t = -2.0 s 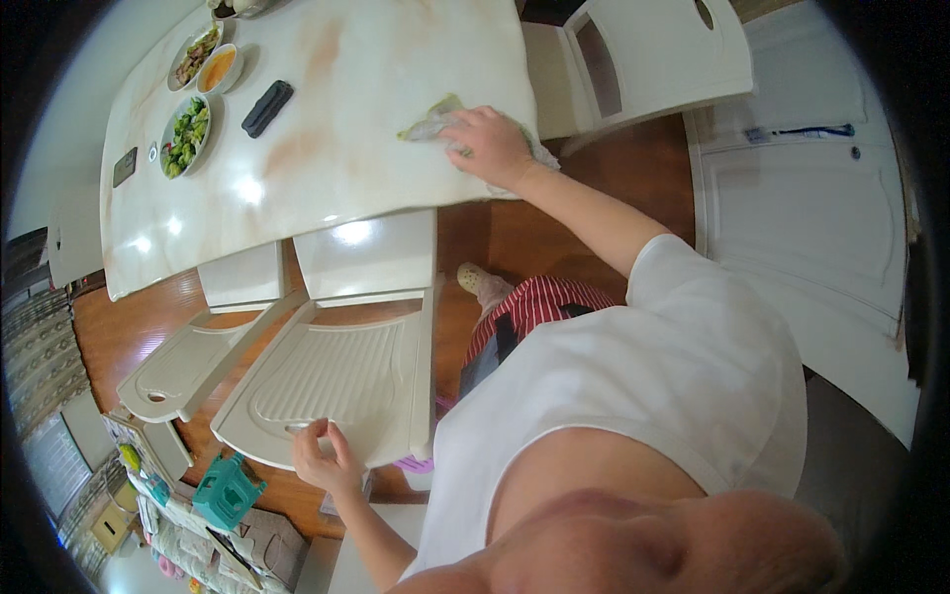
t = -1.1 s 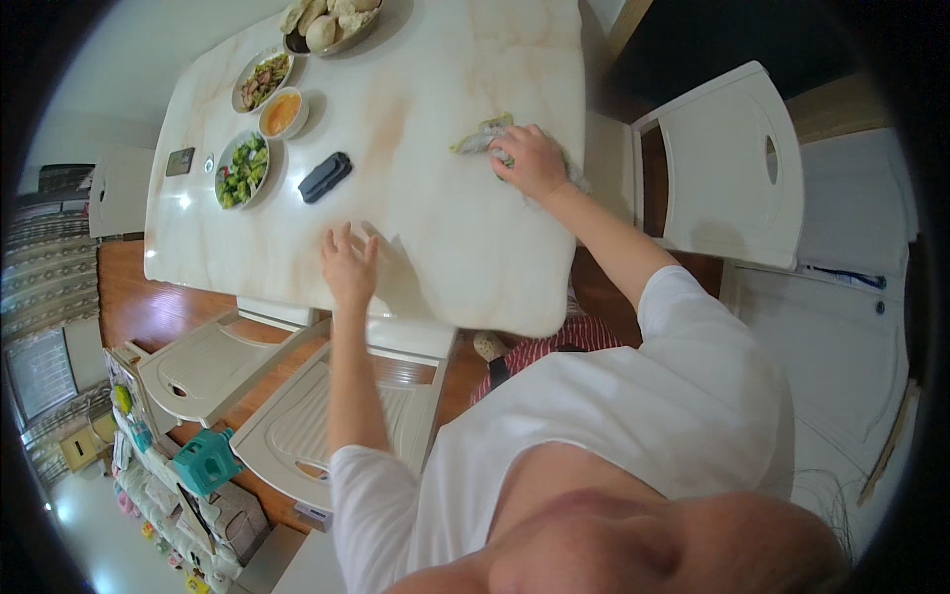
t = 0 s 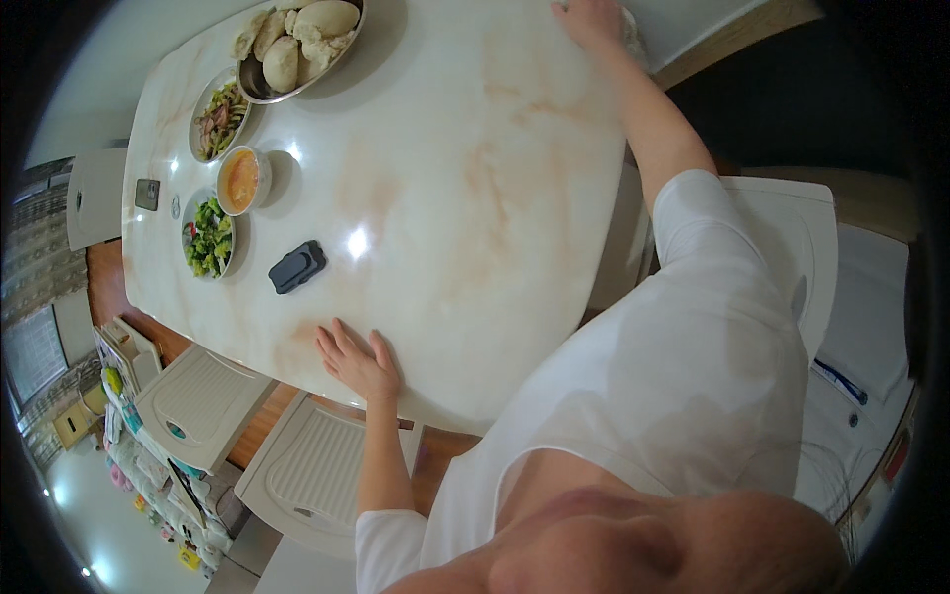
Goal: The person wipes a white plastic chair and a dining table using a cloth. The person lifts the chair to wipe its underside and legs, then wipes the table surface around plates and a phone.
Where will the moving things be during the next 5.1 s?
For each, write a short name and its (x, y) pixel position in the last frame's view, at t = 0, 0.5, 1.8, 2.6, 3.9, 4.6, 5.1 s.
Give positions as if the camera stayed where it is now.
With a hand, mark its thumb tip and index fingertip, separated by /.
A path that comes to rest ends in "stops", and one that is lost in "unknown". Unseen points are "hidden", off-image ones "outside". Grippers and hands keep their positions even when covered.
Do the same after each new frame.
gray cloth with yellow-green edges: (606, 18) (549, 97) (474, 297) (600, 63) (551, 158) (554, 153) (457, 38)
right hand: (562, 5)/outside (515, 105)/(519, 83) (475, 288)/(470, 240) (587, 70)/(595, 46) (535, 177)/(543, 142) (539, 176)/(550, 136) (438, 53)/(443, 14)

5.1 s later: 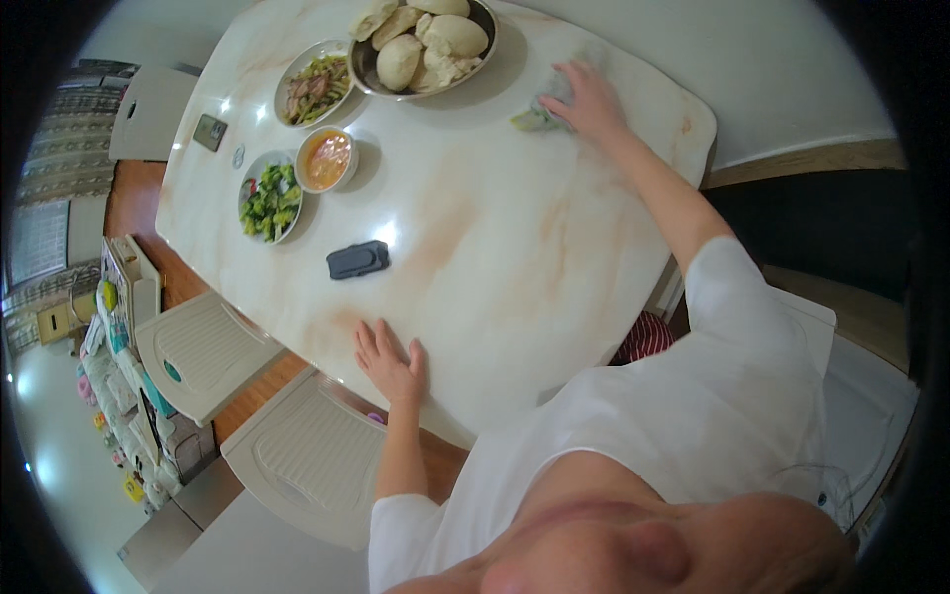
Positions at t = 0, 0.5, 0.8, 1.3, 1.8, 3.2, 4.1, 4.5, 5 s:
gray cloth with yellow-green edges: (564, 92) (548, 53) (638, 89) (579, 246) (556, 254) (523, 330) (693, 108) (685, 138) (580, 268)
right hand: (544, 101)/(558, 65) (539, 57)/(560, 19) (623, 90)/(652, 70) (574, 250)/(584, 212) (530, 277)/(537, 230) (533, 370)/(511, 347) (682, 109)/(704, 98) (666, 145)/(692, 128) (557, 287)/(569, 244)

